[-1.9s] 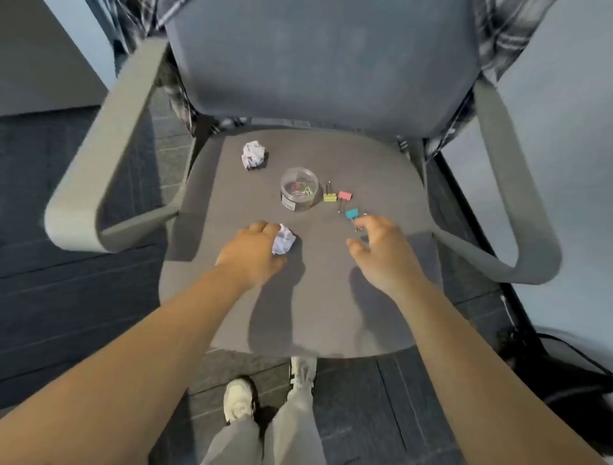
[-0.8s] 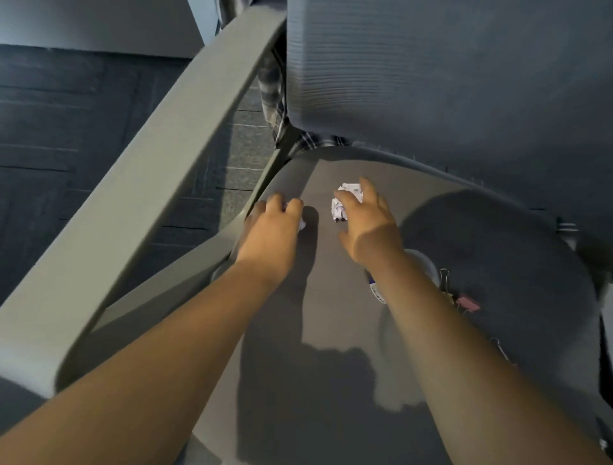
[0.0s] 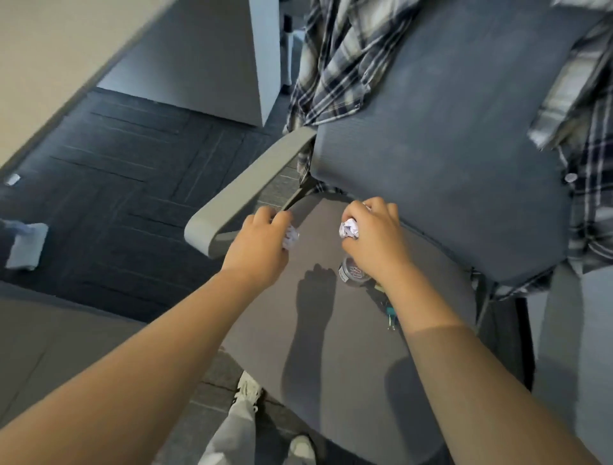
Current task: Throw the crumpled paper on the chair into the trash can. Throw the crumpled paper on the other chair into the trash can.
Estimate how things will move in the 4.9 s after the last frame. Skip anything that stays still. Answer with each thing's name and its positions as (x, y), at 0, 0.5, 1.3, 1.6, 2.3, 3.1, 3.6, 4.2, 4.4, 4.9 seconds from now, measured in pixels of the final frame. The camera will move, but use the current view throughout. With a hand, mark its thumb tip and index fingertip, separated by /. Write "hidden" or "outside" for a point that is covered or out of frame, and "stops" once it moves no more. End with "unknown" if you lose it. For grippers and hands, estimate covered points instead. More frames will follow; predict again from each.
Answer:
crumpled paper ball: (290, 237) outside hidden hidden outside outside outside hidden hidden hidden
crumpled paper ball: (350, 228) (55, 390) hidden hidden outside outside outside hidden hidden hidden
left hand: (281, 241)/(285, 215) outside unknown
right hand: (354, 234)/(345, 220) (80, 376)/(60, 362) unknown

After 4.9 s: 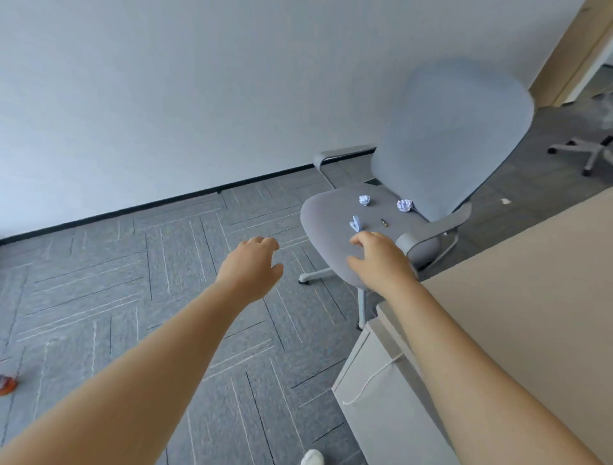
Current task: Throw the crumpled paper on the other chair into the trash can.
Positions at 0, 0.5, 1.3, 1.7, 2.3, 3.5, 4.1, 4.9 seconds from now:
crumpled paper ball: (365, 199) (365, 199) (365, 199) (369, 202) (413, 222) (406, 175) (378, 204) outside
crumpled paper ball: (404, 205) (404, 205) (404, 205) (404, 205) (404, 205) (392, 167) (377, 196) (276, 430)
left hand: (281, 259)/(275, 240) (324, 176)/(324, 169) (342, 191)/(342, 190) (352, 196)/(352, 195) (399, 213)/(405, 206) (389, 164)/(396, 163) (374, 194)/(381, 198) (281, 416)/(292, 443)
right hand: (351, 253)/(351, 238) (366, 181)/(370, 181) (362, 197)/(364, 191) (371, 205)/(369, 202) (413, 224)/(415, 220) (406, 179)/(411, 175) (373, 213)/(396, 212) outside

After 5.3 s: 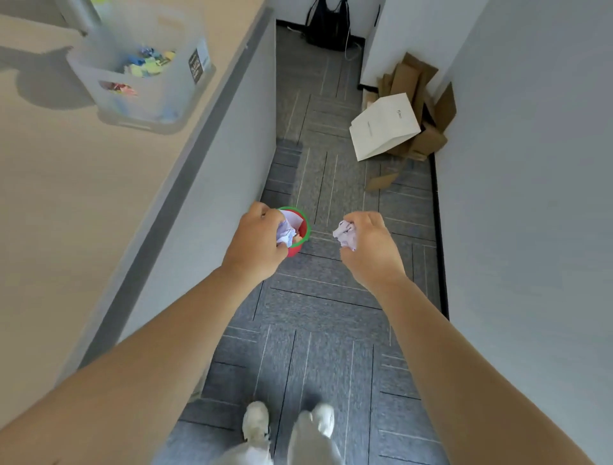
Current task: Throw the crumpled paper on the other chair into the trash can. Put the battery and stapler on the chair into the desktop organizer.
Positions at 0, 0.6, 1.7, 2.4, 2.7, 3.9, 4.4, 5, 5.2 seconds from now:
crumpled paper ball: (345, 234) (335, 172) (291, 158) hidden hidden hidden hidden hidden hidden
crumpled paper ball: (285, 231) (300, 185) (285, 165) hidden hidden hidden hidden hidden hidden
left hand: (278, 239)/(279, 221) (303, 185)/(294, 176) (261, 132)/(250, 121) outside outside outside outside outside outside
right hand: (352, 244)/(344, 219) (337, 176)/(331, 164) (278, 126)/(273, 117) outside outside outside outside outside outside

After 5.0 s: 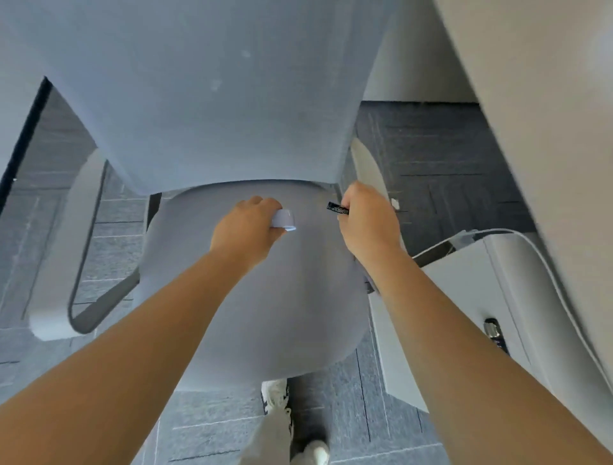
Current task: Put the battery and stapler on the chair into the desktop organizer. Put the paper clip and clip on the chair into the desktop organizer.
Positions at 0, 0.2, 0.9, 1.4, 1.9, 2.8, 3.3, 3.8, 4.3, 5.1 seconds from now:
small light blue stapler: (283, 220) (365, 227) outside outside outside outside outside hidden hidden hidden
black and gold battery: (338, 208) (450, 229) outside hidden outside outside hidden hidden hidden hidden
left hand: (282, 220)/(277, 206) (365, 232)/(360, 213) outside outside outside outside outside outside outside outside
right hand: (351, 207)/(344, 204) (465, 231)/(460, 217) unknown

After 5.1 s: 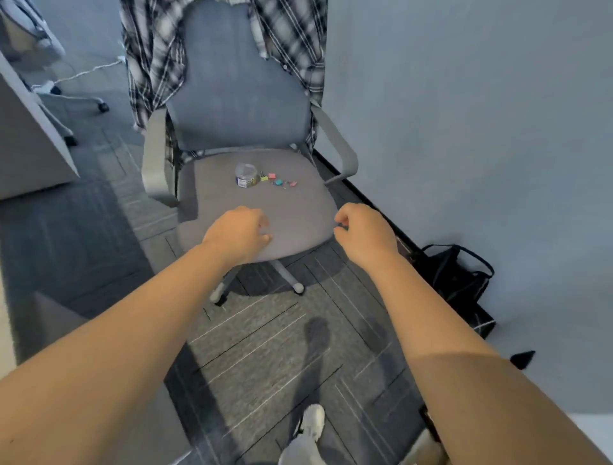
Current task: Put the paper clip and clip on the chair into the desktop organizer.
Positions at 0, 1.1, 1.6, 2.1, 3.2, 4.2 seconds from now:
clear round paper clip tub: (246, 175) (246, 175) (240, 175) (238, 175) (165, 137) hidden
bunch of colored binder clips: (277, 180) (277, 180) (261, 182) (259, 182) (184, 106) hidden
left hand: (267, 232)/(262, 222) (259, 180)/(243, 158) (246, 182)/(234, 165) (245, 181)/(232, 165) (186, 143)/(133, 121) unknown
right hand: (341, 224)/(338, 217) (277, 188)/(284, 172) (257, 186)/(261, 188) (262, 183)/(259, 183) (181, 105)/(181, 111) unknown

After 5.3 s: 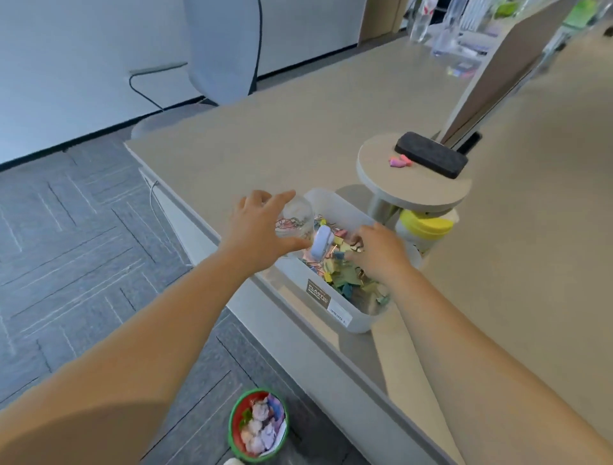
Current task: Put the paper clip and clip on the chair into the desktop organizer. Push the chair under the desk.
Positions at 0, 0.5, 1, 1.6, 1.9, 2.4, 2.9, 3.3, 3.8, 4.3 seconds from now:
clear round paper clip tub: (294, 220) (360, 242) (372, 264) (372, 264) hidden hidden hidden hidden hidden hidden
bunch of colored binder clips: (354, 244) (380, 267) hidden hidden hidden hidden hidden hidden hidden hidden
light gray office chair: (211, 77) (211, 77) (211, 77) (211, 77) (211, 77) (211, 77) (211, 77) (211, 77) (211, 77) (202, 96)
left hand: (311, 237)/(293, 185) (361, 264)/(364, 211) (358, 248)/(352, 229) (114, 183)/(118, 175) outside outside outside (10, 21)/(17, 23) (80, 44)/(85, 47) (117, 65)/(124, 68)
right hand: (342, 253)/(351, 240) (406, 219)/(400, 210) (387, 240)/(382, 231) (181, 178)/(181, 180) (24, 156)/(34, 158) (10, 92)/(19, 96) (46, 28)/(52, 35) (61, 20)/(70, 28) (118, 54)/(130, 59) (143, 76)/(158, 79)

